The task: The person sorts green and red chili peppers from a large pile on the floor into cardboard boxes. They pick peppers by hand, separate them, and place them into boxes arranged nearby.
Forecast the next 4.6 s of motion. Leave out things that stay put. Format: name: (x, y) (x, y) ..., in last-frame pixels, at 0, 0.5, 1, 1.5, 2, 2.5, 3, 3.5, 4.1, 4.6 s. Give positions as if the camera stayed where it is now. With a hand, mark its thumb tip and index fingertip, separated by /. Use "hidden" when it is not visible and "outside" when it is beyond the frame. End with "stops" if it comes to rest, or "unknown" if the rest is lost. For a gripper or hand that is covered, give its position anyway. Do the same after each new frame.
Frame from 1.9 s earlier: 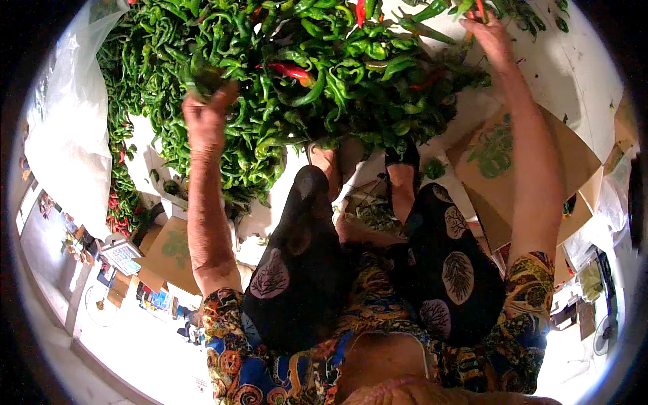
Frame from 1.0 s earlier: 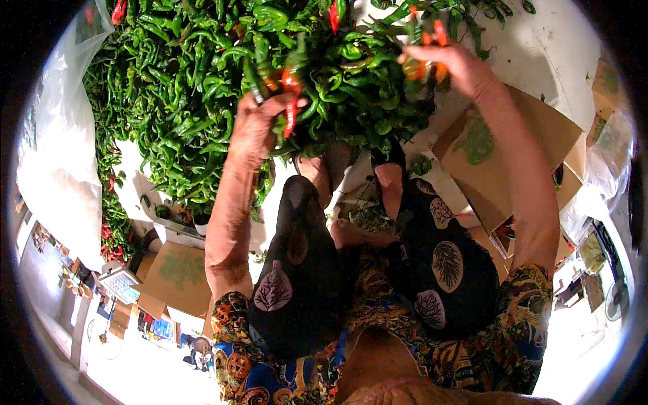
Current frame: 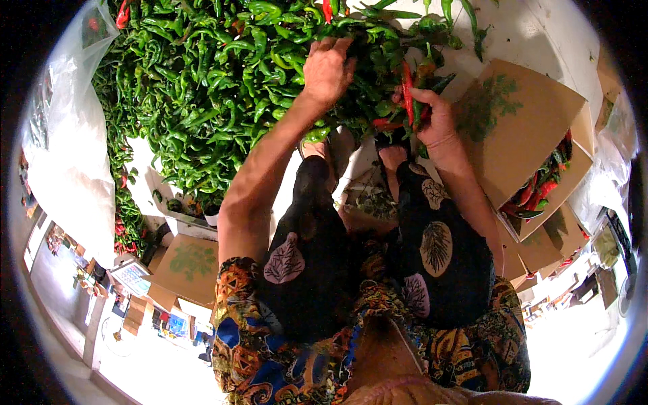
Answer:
bunch of red and green chili peppers: (410, 96) (406, 85) (407, 94) (408, 90) (397, 95) (406, 99) (409, 97) (508, 114) (530, 295) hidden
plump red chili pepper: (327, 10) (327, 10) (327, 5) (376, 38) (387, 74) (399, 73) (401, 72) (568, 103) hidden hidden
green chili pepper with orange patch: hidden hidden hidden hidden hidden (358, 61) (368, 25) hidden hidden hidden
left hand: (357, 63)/(354, 46) (332, 60)/(339, 54) (329, 16)/(322, 9) (371, 59)/(363, 53) (386, 102)/(375, 88) (363, 68)/(360, 65) (362, 39)/(353, 30) (278, 134)/(281, 115) (395, 138)/(404, 127) (398, 145)/(406, 135)
right hand: (419, 91)/(405, 87) (422, 87)/(395, 64) (414, 96)/(391, 90) (419, 97)/(402, 83) (408, 105)/(404, 87) (419, 101)/(404, 93) (420, 93)/(403, 82) (510, 130)/(524, 94) (540, 294)/(548, 289) (523, 266)/(529, 260)

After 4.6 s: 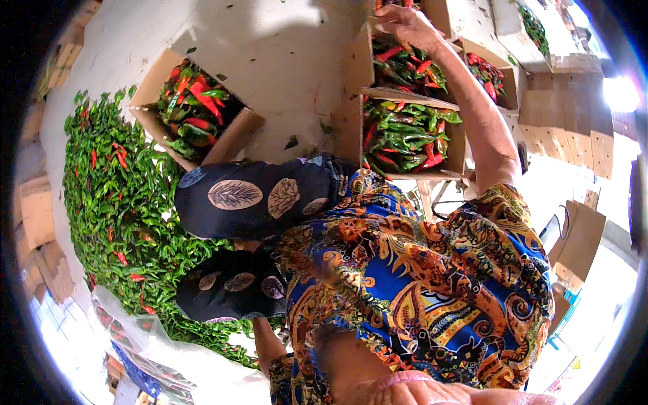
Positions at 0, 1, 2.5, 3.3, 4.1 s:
red-tipped green chili pepper: hidden hidden (130, 243) (176, 262) hidden
bunch of mostly green chili peppers: hidden hidden (182, 198) (188, 211) (192, 209)
left hand: (238, 200)/(234, 191) (155, 233)/(150, 240) (137, 233)/(129, 236) (190, 279)/(198, 278) (175, 228)/(170, 229)
right hand: (379, 27)/(374, 17) (193, 218)/(194, 213) (178, 201)/(179, 204) (174, 207)/(178, 211) (175, 209)/(178, 213)

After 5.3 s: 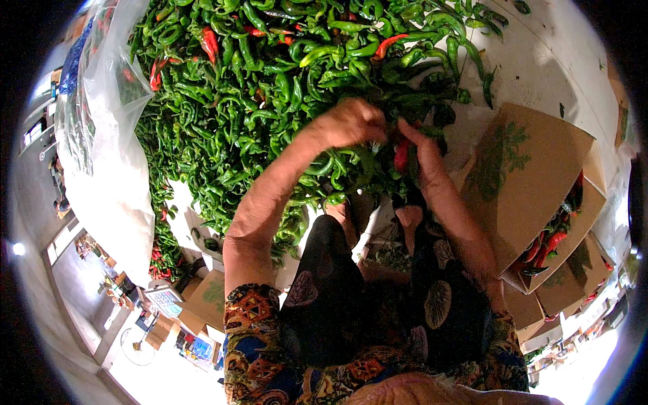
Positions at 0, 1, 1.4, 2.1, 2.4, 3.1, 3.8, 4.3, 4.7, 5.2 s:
curved red chili pepper: (389, 44) (389, 44) (389, 44) (399, 114) (399, 119) (409, 125) (408, 106) (527, 202) (579, 277) hidden
bunch of mostly green chili peppers: (403, 154) (402, 157) (413, 155) (408, 146) (407, 145) (413, 138) (418, 136) (498, 278) outside (529, 332)
green chili pepper with red end: hidden hidden hidden hidden (339, 12) (350, 40) (355, 87) (486, 159) hidden hidden
left hand: (380, 131)/(380, 122) (299, 260)/(293, 259) (338, 157)/(335, 151) (384, 85)/(380, 83) (340, 23)/(340, 2) (362, 60)/(354, 48) (348, 75)/(360, 71) (440, 188)/(459, 149) (519, 256)/(526, 229) (466, 191)/(460, 158)
right hand: (403, 121)/(397, 121) (394, 127)/(387, 128) (405, 125)/(401, 125) (397, 126)/(399, 116) (396, 129)/(397, 119) (407, 128)/(398, 119) (410, 123)/(401, 96) (454, 217)/(453, 188) (551, 345)/(565, 326) (515, 317)/(536, 313)

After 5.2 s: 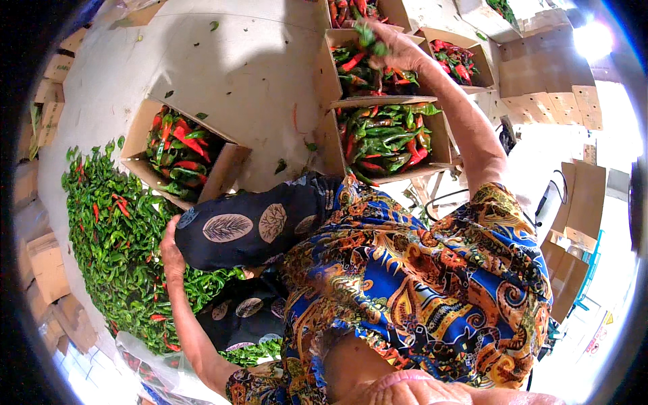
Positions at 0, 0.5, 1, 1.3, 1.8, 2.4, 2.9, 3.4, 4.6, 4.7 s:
bunch of mostly green chili peppers: (367, 43) (375, 64) hidden hidden hidden hidden hidden hidden hidden hidden
tapered red chili pepper: (155, 319) (155, 319) (155, 319) (155, 319) (155, 319) (155, 319) (163, 276) (170, 270) hidden hidden
long red chili pepper: hidden hidden hidden (141, 276) (141, 276) (141, 276) (141, 276) (165, 279) (185, 256) (189, 250)
left hand: (177, 228)/(179, 217) (177, 269)/(171, 258) (201, 314)/(195, 307) (211, 312)/(207, 309) (169, 292)/(170, 308) (184, 307)/(178, 313) (185, 273)/(180, 273) (180, 274)/(176, 280) (174, 294)/(166, 304) (170, 285)/(162, 294)
right hand: (377, 62)/(361, 32) (252, 120)/(241, 104) (185, 217)/(176, 213) (200, 258)/(194, 253) (201, 240)/(192, 234) (198, 249)/(190, 245) (178, 261)/(179, 261) (184, 259)/(184, 256) (197, 256)/(196, 253) (199, 250)/(198, 247)

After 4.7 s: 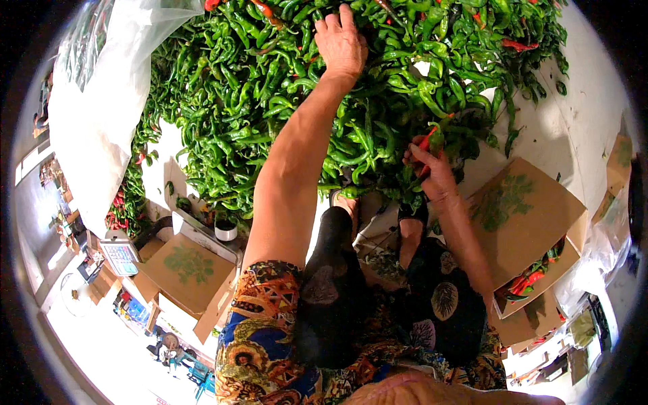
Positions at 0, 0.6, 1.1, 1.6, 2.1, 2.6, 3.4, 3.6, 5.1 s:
glossy bent red chili pepper: hidden (351, 19) (351, 19) (343, 31) (335, 45) (351, 104) (408, 138) (404, 142) (271, 248)
orange and green chili pepper: hidden hidden hidden (372, 72) (372, 72) (372, 72) hidden hidden (353, 65)
left hand: (361, 37)/(347, 11) (337, 40)/(331, 21) (408, 143)/(419, 129) (353, 37)/(348, 22) (328, 62)/(318, 49) (343, 118)/(351, 102) (398, 156)/(401, 140) (388, 144)/(392, 133) (351, 72)/(348, 53)
right hand: (416, 148)/(416, 140) (413, 149)/(412, 139) (418, 140)/(421, 130) (423, 142)/(425, 134) (413, 144)/(413, 136) (410, 149)/(409, 138) (411, 146)/(408, 131) (406, 147)/(405, 132) (403, 151)/(403, 138)

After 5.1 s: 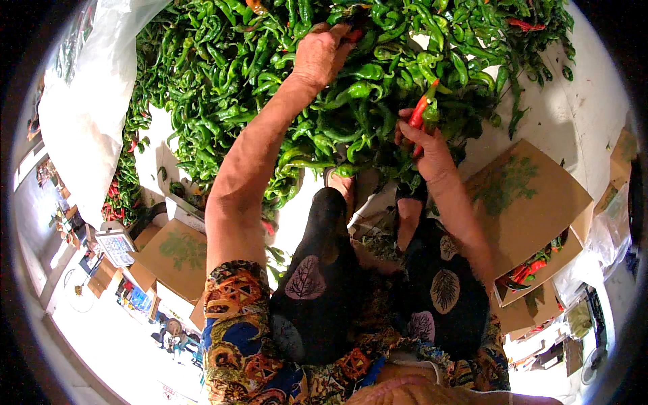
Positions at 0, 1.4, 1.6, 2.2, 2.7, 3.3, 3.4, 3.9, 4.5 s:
bunch of red and orange chili peppers: (422, 115) (415, 122) (411, 124) (408, 129) (422, 113) (454, 109) (451, 108) (440, 111) (428, 110)
orange and green chili pepper: (351, 36) (391, 135) (386, 139) hidden hidden hidden hidden hidden hidden
long orange-brown chili pepper: (255, 6) (255, 6) (255, 6) (255, 6) (390, 63) (451, 87) (448, 86) (431, 94) (418, 90)
dark purplish-green chili pepper: outside outside outside outside outside (404, 36) (433, 86) (420, 102) (404, 104)
half-green half-red chili pepper: hidden hidden hidden hidden hidden hidden hidden (345, 17) (358, 63)
left hand: (350, 45)/(347, 25) (310, 101)/(317, 74) (307, 121)/(313, 96) (270, 114)/(266, 103) (378, 100)/(381, 90) (414, 66)/(405, 59) (415, 114)/(411, 101) (356, 29)/(347, 26) (350, 87)/(353, 73)
right hand: (405, 127)/(404, 114) (400, 142)/(398, 116) (399, 144)/(396, 118) (398, 152)/(390, 129) (410, 124)/(404, 100) (454, 117)/(444, 93) (447, 120)/(434, 94) (435, 124)/(424, 98) (424, 128)/(415, 87)

